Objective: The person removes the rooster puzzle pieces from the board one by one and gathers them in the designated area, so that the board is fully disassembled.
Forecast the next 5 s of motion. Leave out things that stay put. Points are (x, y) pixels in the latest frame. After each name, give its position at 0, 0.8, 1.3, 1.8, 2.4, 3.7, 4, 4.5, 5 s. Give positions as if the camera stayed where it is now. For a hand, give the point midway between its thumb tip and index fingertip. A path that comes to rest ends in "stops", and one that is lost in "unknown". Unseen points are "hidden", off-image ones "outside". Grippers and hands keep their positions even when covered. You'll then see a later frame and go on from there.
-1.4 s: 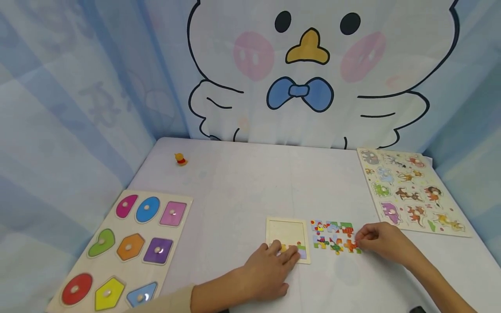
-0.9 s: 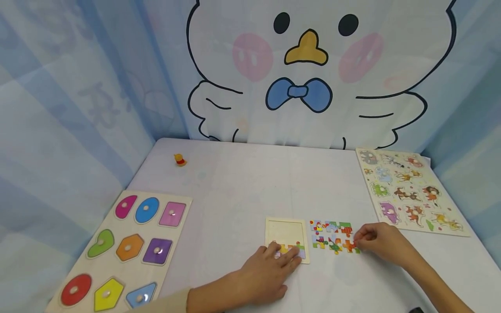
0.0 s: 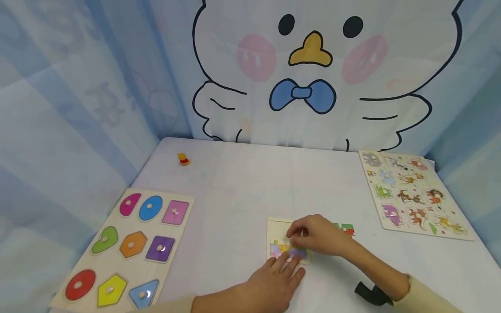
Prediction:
purple jigsaw corner piece with green tab: (276, 249) (275, 249) (275, 248) (274, 248) (309, 237) (322, 259) stops
right hand: (293, 238) (283, 245) (283, 244) (282, 242) (314, 233) (327, 256) (327, 255) (320, 248) (294, 246)

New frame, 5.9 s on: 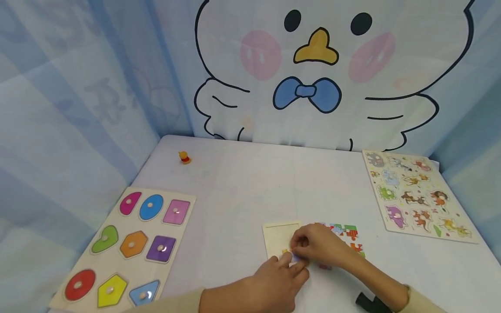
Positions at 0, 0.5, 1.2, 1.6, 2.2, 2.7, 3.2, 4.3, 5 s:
purple and yellow jigsaw piece: (290, 255) (293, 255) (342, 266) stops
purple jigsaw corner piece with red tab: (303, 253) (303, 253) (303, 253) (303, 253) (303, 253) (303, 253) (303, 253) (303, 254) (346, 244)
left hand: (299, 288) (300, 287) (299, 285) (300, 286) (301, 285) (301, 285) (301, 284) (289, 281) (286, 279)
right hand: (296, 249) (300, 251) (349, 261) (348, 262) (347, 261) (347, 259) (311, 246) (306, 249) (349, 247)

